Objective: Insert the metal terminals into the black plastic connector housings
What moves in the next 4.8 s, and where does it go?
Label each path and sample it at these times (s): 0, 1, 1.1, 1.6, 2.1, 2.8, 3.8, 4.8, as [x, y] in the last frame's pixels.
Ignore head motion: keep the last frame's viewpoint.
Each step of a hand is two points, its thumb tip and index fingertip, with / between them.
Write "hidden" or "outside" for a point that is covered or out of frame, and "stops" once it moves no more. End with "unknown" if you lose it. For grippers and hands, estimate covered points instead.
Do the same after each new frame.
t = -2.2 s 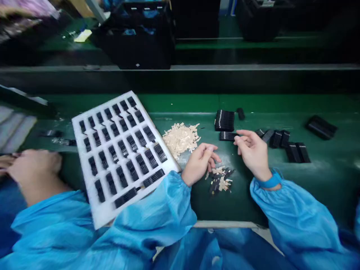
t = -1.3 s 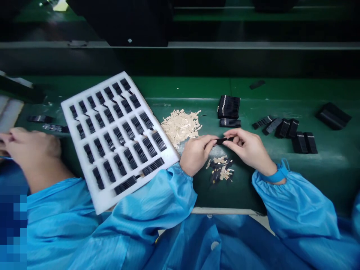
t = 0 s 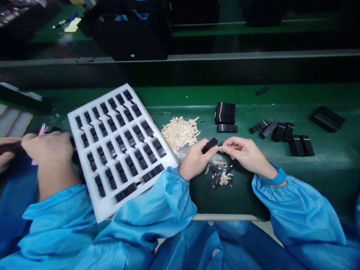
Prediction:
black plastic connector housing: [209, 146] [207, 144] [210, 147] [200, 139] [207, 144] [211, 148] [219, 152] [219, 145]
left hand: [218, 147]/[209, 154] [216, 146]/[213, 147] [216, 148]/[213, 153] [202, 141]/[199, 147] [215, 147]/[212, 150] [216, 150]/[215, 152] [219, 155]/[216, 150] [220, 151]/[223, 146]

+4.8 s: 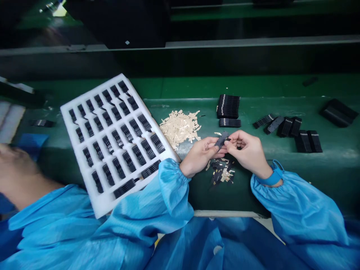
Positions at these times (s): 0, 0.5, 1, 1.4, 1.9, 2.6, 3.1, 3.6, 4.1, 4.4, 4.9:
left hand: [222, 147]/[225, 142] [222, 146]/[225, 142] [222, 147]/[224, 142] [223, 148]/[225, 143] [221, 145]/[222, 136] [224, 148]/[218, 146] [227, 149]/[218, 148] [222, 148]/[221, 145] [226, 146]/[221, 144] [226, 148]/[222, 145] [227, 147]/[223, 150]
right hand: [225, 143]/[228, 144] [225, 143]/[228, 144] [225, 143]/[228, 144] [225, 144]/[229, 145] [230, 140]/[233, 134] [225, 144]/[225, 145] [225, 145]/[228, 147] [225, 142]/[228, 144] [233, 135]/[234, 139] [225, 141]/[229, 142] [229, 144]/[229, 142]

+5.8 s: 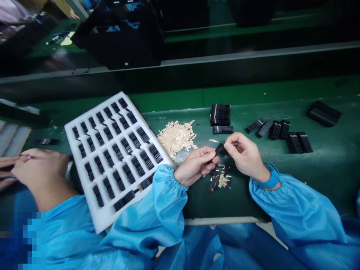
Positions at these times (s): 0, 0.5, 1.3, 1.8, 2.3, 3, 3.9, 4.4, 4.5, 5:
black plastic connector housing: [218, 151] [216, 151] [220, 158] [221, 155] [218, 153] [238, 93] stops
black plastic connector housing: hidden hidden hidden hidden hidden [221, 127] [202, 139] [206, 148] [206, 148] [203, 146]
small flexible metal terminal strip: hidden hidden hidden hidden hidden hidden [215, 167] [218, 153] [217, 152] [214, 151]
left hand: [219, 152]/[216, 155] [219, 152]/[214, 152] [221, 158]/[218, 159] [221, 156]/[220, 157] [220, 154]/[217, 156] [210, 142]/[214, 148] [200, 141]/[202, 140] [214, 151]/[212, 152] [215, 150]/[209, 157] [211, 149]/[206, 155]
right hand: [225, 144]/[227, 147] [225, 142]/[227, 146] [225, 150]/[221, 156] [223, 154]/[215, 152] [225, 140]/[217, 146] [224, 134]/[223, 133] [217, 167]/[219, 165] [218, 152]/[220, 157] [218, 151]/[220, 155] [218, 149]/[216, 147]

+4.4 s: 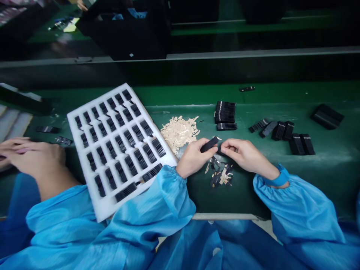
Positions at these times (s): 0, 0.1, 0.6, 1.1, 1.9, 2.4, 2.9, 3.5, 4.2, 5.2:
black plastic connector housing: [209, 145] [209, 144] [207, 143] [210, 146] [205, 142] [196, 137] [190, 132] [200, 138] [214, 151] [215, 141]
small flexible metal terminal strip: [220, 151] [220, 149] [217, 148] [217, 149] [217, 146] [211, 137] [199, 130] [212, 137] [218, 145] hidden
left hand: [217, 148]/[215, 149] [218, 147]/[212, 154] [214, 146]/[208, 152] [215, 149]/[212, 153] [215, 146]/[212, 148] [207, 138]/[205, 138] [199, 132]/[198, 132] [201, 138]/[203, 133] [212, 147]/[211, 143] [218, 147]/[218, 145]
right hand: [221, 150]/[223, 154] [221, 149]/[223, 153] [222, 147]/[219, 144] [220, 148]/[219, 151] [223, 146]/[221, 148] [228, 141]/[226, 143] [221, 149]/[216, 143] [216, 132]/[215, 139] [216, 143]/[219, 147] [217, 146]/[221, 145]

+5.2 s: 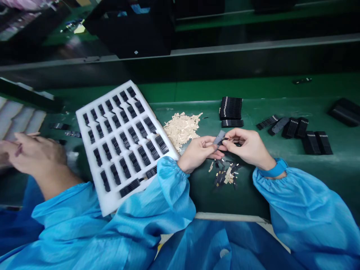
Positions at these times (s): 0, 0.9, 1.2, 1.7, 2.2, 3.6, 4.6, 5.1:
left hand: [223, 145]/[223, 143] [224, 146]/[226, 142] [223, 147]/[226, 144] [223, 147]/[226, 144] [222, 148]/[226, 143] [221, 143]/[218, 134] [223, 147]/[215, 144] [220, 146]/[218, 142]
right hand: [222, 143]/[226, 143] [223, 143]/[227, 144] [223, 144]/[228, 144] [223, 144]/[227, 144] [223, 145]/[228, 144] [231, 137]/[233, 134] [224, 142]/[226, 144] [224, 140]/[227, 142]

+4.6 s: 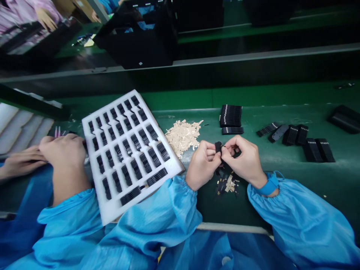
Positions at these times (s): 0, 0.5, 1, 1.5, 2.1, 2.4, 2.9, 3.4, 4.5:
left hand: [224, 154]/[216, 151] [221, 153]/[219, 149] [223, 149]/[218, 148] [223, 151]/[221, 149] [219, 147]/[217, 147] [220, 148]/[218, 147] [222, 149]/[220, 148] stops
right hand: [225, 149]/[227, 152] [225, 147]/[228, 149] [229, 140]/[231, 146] [225, 146]/[227, 146] [228, 142]/[228, 141] [229, 141]/[230, 143] [228, 139]/[230, 143] [224, 144]/[218, 145] [225, 141]/[224, 145]

